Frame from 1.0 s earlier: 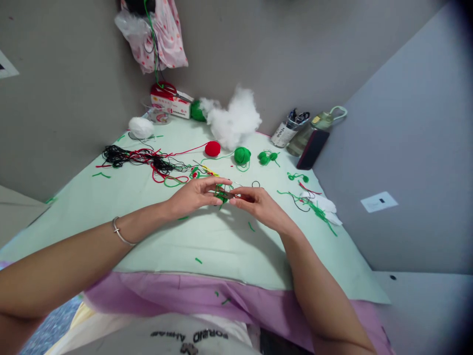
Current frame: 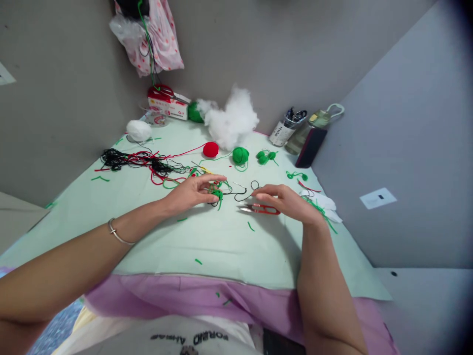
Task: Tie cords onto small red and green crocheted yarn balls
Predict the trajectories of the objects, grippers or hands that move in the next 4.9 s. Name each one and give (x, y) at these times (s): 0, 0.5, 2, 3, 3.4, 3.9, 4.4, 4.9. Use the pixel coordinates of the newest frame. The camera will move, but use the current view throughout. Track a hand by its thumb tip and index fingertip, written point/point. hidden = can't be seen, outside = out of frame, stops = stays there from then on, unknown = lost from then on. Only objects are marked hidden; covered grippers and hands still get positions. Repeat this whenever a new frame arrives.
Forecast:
small green crocheted ball with black cord: (218, 195) (208, 190) (176, 174) stops
black yarn cord: (244, 194) (237, 197) (255, 166) (249, 164) (245, 168) (246, 174) (247, 168) (240, 164)
metal yarn needle: hidden hidden (314, 157) (301, 159) (294, 159) (294, 157) hidden hidden
left hand: (220, 201)/(228, 182) (211, 191)/(220, 167) (194, 162)/(192, 166) (183, 151)/(181, 148) (183, 151)/(182, 151) (187, 155)/(185, 158) (179, 157)/(175, 160) (165, 147)/(163, 150)
right hand: (255, 195)/(250, 197) (248, 188)/(241, 190) (309, 157)/(312, 158) (296, 159)/(299, 161) (289, 160)/(292, 162) (290, 161)/(293, 161) (295, 162)/(299, 163) (294, 162)/(298, 164)

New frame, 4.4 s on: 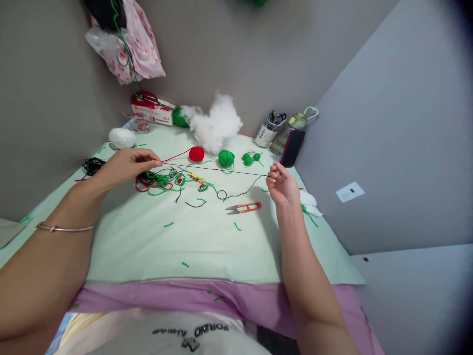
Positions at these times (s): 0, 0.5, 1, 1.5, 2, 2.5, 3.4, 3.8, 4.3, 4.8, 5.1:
black yarn cord: (229, 171) (223, 168) (228, 170) (229, 170) (229, 171) (234, 166) (225, 206) (205, 195) (216, 205) (220, 204) (232, 192)
left hand: (162, 164)/(159, 167) (147, 154)/(146, 158) (152, 159)/(151, 161) (150, 156)/(149, 157) (152, 161)/(151, 162) unknown
right hand: (274, 163)/(277, 164) (273, 163)/(276, 165) (279, 164)/(283, 166) (280, 164)/(284, 167) (281, 164)/(284, 167) (297, 163)/(299, 168) (213, 189)/(213, 194) (203, 197)/(202, 201) (212, 187)/(213, 193) (215, 187)/(216, 192) (246, 162)/(245, 165)

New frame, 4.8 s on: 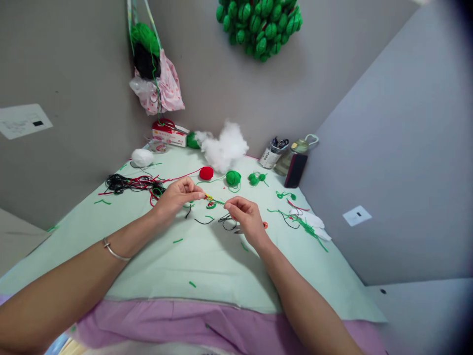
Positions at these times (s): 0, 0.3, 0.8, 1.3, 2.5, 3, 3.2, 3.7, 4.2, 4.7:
green crocheted ball with yarn tails: (253, 179) (253, 179) (251, 176) (223, 203) (217, 205) (219, 203) (219, 203) (218, 209) (224, 202) (219, 206)
black yarn cord: (230, 222) (240, 210) (232, 210) (210, 226) (212, 225) (209, 223) (209, 223) (210, 225) (210, 222) (211, 226)
left hand: (206, 194)/(191, 193) (205, 195)/(198, 192) (214, 207)/(212, 207) (222, 199)/(223, 203) (221, 210)/(217, 202) (193, 179)/(194, 177) (212, 197)/(215, 196) (217, 214)/(218, 204) (201, 181)/(196, 199) (220, 212)/(219, 204)
right hand: (225, 205)/(226, 210) (253, 183)/(252, 185) (252, 180)/(257, 181) (225, 206)/(232, 211) (219, 212)/(222, 222) (222, 209)/(223, 217) (221, 210)/(222, 217) (223, 214)/(224, 217) (228, 207)/(231, 213) (226, 211)/(225, 217)

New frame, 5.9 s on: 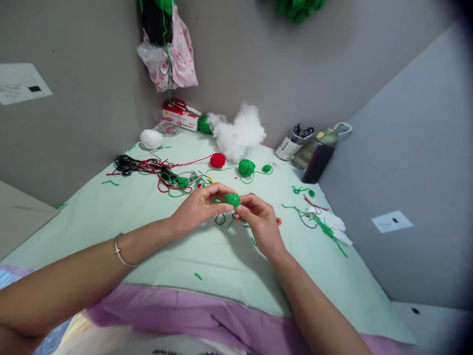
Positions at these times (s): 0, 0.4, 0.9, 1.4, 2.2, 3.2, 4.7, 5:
small green crocheted ball: hidden hidden (247, 216) (229, 201) stops
black yarn cord: (220, 218) (220, 219) (244, 204) (300, 181) (292, 218) (251, 215) (234, 228) (234, 228)
metal yarn needle: hidden (234, 195) (244, 197) (239, 196) (232, 193) (244, 196) hidden hidden
left hand: (235, 208)/(236, 198) (233, 208)/(235, 199) (232, 217)/(235, 208) (226, 202)/(227, 200) (228, 193)/(236, 197) (231, 205)/(235, 199) (230, 208)/(230, 195) (231, 209)/(226, 201)
right hand: (234, 206)/(236, 205) (238, 205)/(235, 196) (253, 194)/(251, 197) (387, 131)/(395, 154) (237, 195)/(230, 201) (252, 193)/(253, 200) (234, 204)/(231, 206) (229, 203)/(235, 213)

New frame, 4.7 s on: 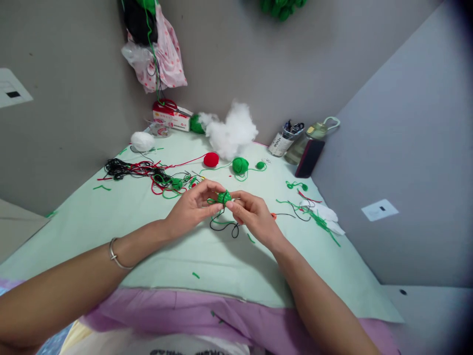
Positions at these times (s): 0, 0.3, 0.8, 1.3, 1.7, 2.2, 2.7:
green crocheted ball with yarn tails: (224, 198) (221, 201) (219, 199) (219, 193) (219, 193) stops
left hand: (223, 207)/(223, 194) (224, 207)/(220, 200) (225, 202)/(223, 195) (220, 200)/(223, 188) (220, 199)/(218, 186) (219, 194)/(216, 181) (222, 196)/(220, 184)

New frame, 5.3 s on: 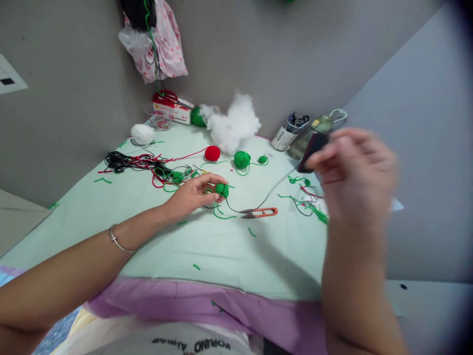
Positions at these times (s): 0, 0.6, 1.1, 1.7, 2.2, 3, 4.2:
left hand: (222, 196)/(226, 186) (223, 191)/(221, 183) (222, 192)/(218, 184) (224, 192)/(216, 185) (223, 191)/(215, 185) (224, 199)/(220, 190) (225, 196)/(224, 188)

